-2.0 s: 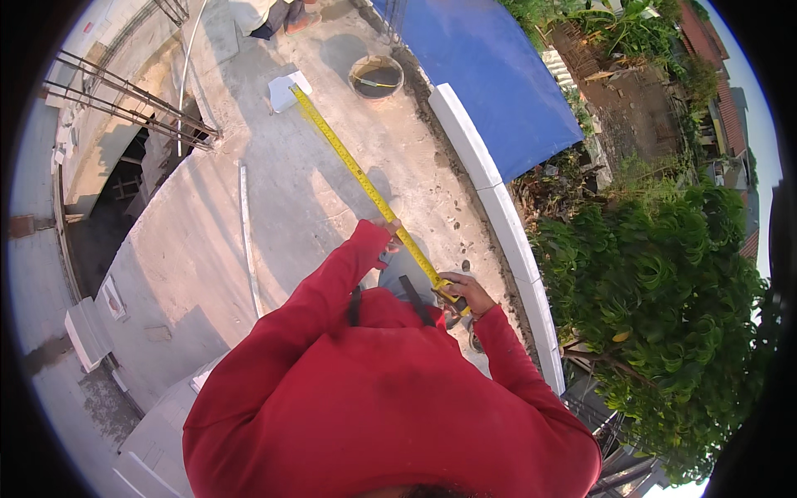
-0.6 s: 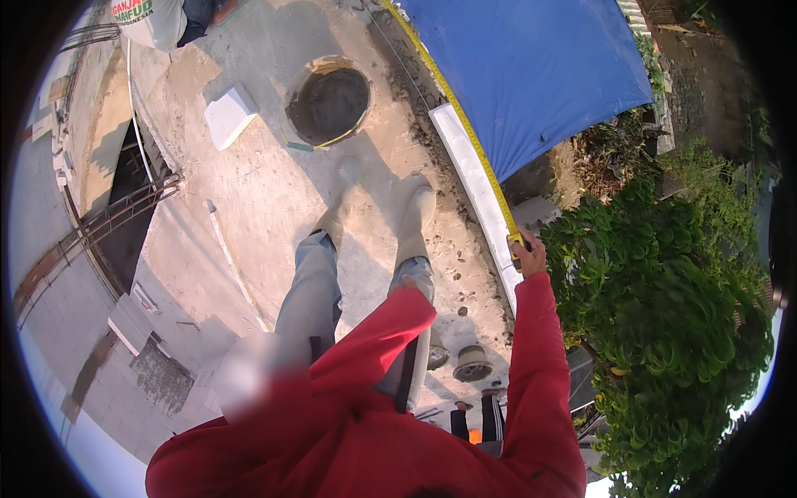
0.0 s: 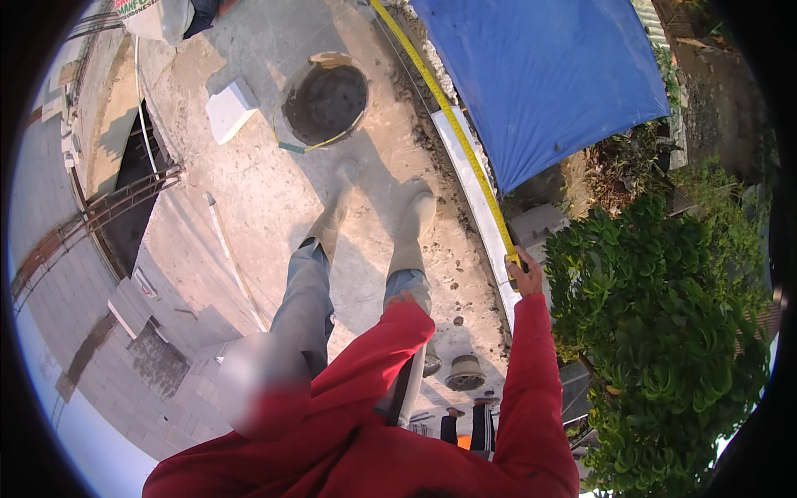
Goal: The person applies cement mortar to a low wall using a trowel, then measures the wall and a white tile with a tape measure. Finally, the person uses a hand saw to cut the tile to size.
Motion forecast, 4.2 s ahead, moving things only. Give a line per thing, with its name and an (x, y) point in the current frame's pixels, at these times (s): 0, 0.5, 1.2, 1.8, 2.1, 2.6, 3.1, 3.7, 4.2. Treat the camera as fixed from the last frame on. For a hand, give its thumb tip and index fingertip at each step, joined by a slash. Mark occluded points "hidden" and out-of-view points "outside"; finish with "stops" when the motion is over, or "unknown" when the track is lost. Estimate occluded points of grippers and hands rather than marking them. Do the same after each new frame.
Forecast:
yellow tape measure: (514, 266) (509, 254) (505, 249) (507, 247) (503, 246) stops
right hand: (509, 265)/(515, 248) (504, 250)/(511, 233) (501, 244)/(503, 230) (502, 242)/(505, 229) (500, 242)/(502, 228) (498, 239)/(498, 227) stops

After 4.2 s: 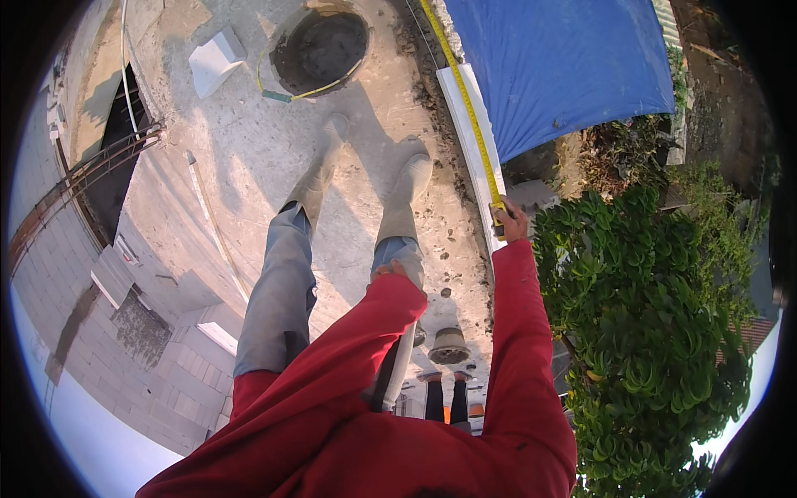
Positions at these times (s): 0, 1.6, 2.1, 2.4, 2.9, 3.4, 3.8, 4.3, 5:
yellow tape measure: (498, 217) (349, 410) (284, 395) (263, 389) (247, 370) (257, 375) (259, 384) (251, 387) (276, 404)
left hand: (296, 208)/(297, 209) (223, 138)/(214, 160) (209, 150)/(212, 143) (311, 162)/(323, 156) (346, 292)/(352, 286) (414, 377)/(418, 374) (301, 389)/(307, 377) (239, 389)/(240, 378) (274, 405)/(273, 400)
right hand: (495, 210)/(496, 197) (372, 424)/(376, 391) (306, 409)/(307, 384) (278, 401)/(286, 381) (264, 380)/(268, 368) (260, 380)/(263, 374) (262, 392)/(266, 387) (248, 394)/(249, 381) (276, 413)/(267, 397)

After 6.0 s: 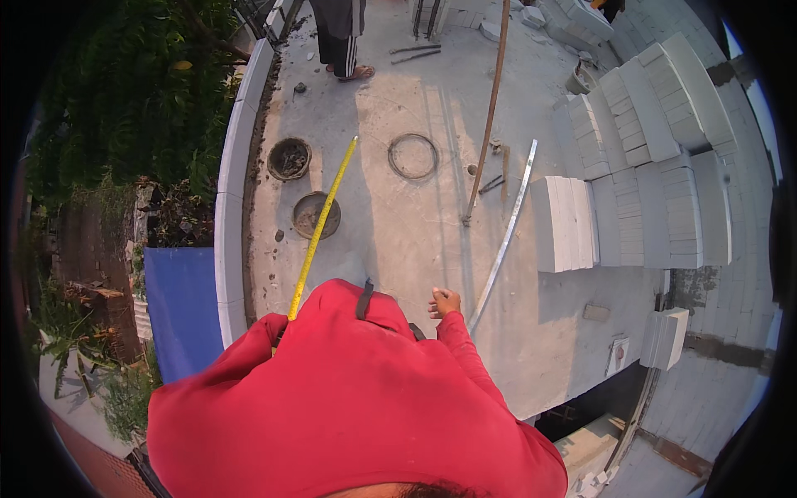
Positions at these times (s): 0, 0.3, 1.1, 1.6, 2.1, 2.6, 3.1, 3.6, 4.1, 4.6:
yellow tape measure: (285, 331) (287, 304) (307, 261) (286, 182) (245, 124) (232, 88) (238, 48) (265, 6) outside outside
left hand: (293, 323)/(290, 326) (288, 282)/(295, 288) (309, 245)/(310, 250) (287, 172)/(287, 177) (248, 119)/(247, 125) (237, 80)/(236, 86) (245, 42)/(244, 47) (271, 4)/(269, 8) outside outside
right hand: (433, 290)/(434, 294) (444, 304)/(446, 308) (436, 172)/(441, 176) (355, 52)/(359, 57) (301, 47)/(308, 51) (284, 28)/(291, 30) (303, 7)/(308, 10) outside/(333, 0) outside outside

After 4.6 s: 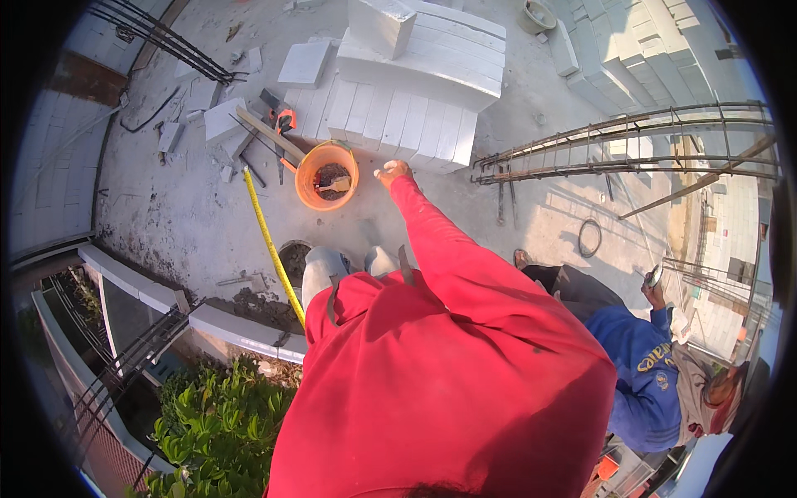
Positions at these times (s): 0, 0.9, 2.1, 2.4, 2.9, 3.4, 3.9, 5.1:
yellow tape measure: (305, 327) (282, 289) (250, 264) (249, 269) (237, 288) (267, 309) (321, 345) (164, 295)
long white block: (417, 77) (417, 77) (412, 83) (411, 90) (404, 110) (381, 92) (388, 117) (228, 151)
short white block: (381, 25) (374, 28) (401, 16) stops
left hand: (308, 340)/(315, 344) (284, 280)/(291, 286) (252, 234)/(257, 244) (250, 242)/(255, 252) (240, 276)/(243, 281) (260, 292)/(270, 297) (305, 326)/(314, 325) (162, 279)/(164, 282)
right hand: (376, 174)/(388, 166) (380, 20)/(401, 6) (412, 88)/(430, 70) (415, 95)/(427, 75) (420, 120)/(416, 103) (413, 114)/(418, 94) (393, 128)/(405, 111) (233, 179)/(249, 156)

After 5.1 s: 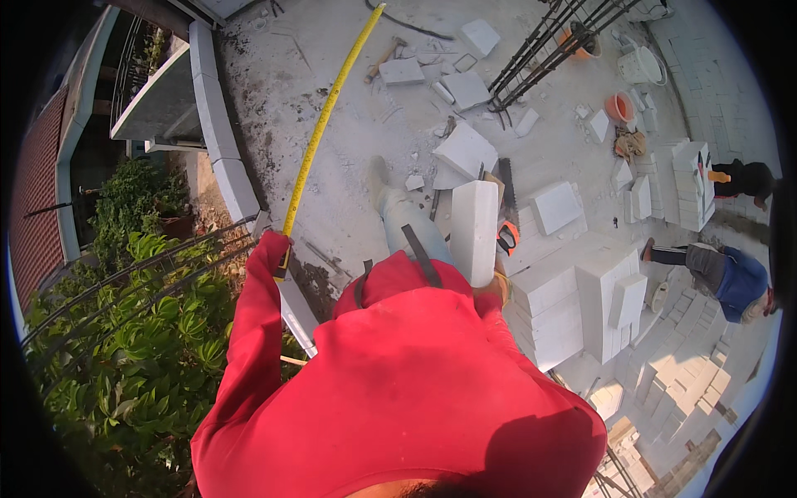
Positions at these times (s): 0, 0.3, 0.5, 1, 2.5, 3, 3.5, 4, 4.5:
yellow tape measure: (281, 256) (238, 200) (211, 162) (212, 40) (319, 18) (315, 19) (341, 18) (388, 24) (401, 23)
long white block: (474, 233) (445, 188) (426, 150) (399, 84) (411, 118) (405, 121) (394, 113) stops
left hand: (291, 238)/(291, 243) (250, 185)/(249, 189) (226, 145)/(225, 149) (234, 34)/(232, 39) (332, 19)/(328, 22) (329, 19)/(325, 22) (351, 23)/(347, 24) (388, 29)/(386, 28) (400, 32)/(399, 31)
right hand: (468, 285)/(491, 278) (438, 235)/(464, 230) (416, 190)/(445, 185) (379, 110)/(403, 112) (409, 129)/(426, 133) (430, 94)/(437, 111) (411, 96)/(419, 101) (366, 178)/(368, 188) (376, 185)/(377, 187)

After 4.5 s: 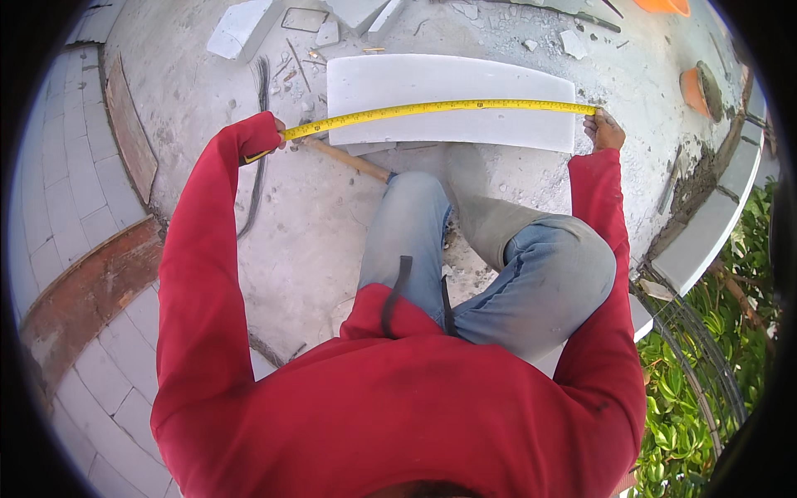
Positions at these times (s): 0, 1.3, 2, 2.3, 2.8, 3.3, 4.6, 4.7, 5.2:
yellow tape measure: (260, 144) (282, 138) (284, 129) (282, 127) (302, 116) (297, 116) (322, 70) (322, 70) (315, 71)
left hand: (282, 140)/(279, 145) (292, 141)/(296, 123) (284, 150)/(283, 121) (284, 142)/(284, 117) (305, 120)/(313, 106) (305, 127)/(303, 99) (318, 72)/(323, 68) (318, 71)/(324, 68) (312, 71)/(313, 71)
right hand: (598, 111)/(595, 109) (602, 133)/(600, 133) (594, 133)/(591, 133) (592, 132)/(589, 130) (566, 111)/(561, 110) (562, 108)/(557, 106) (535, 82)/(533, 80) (535, 81)/(534, 80) (531, 71)/(528, 68)

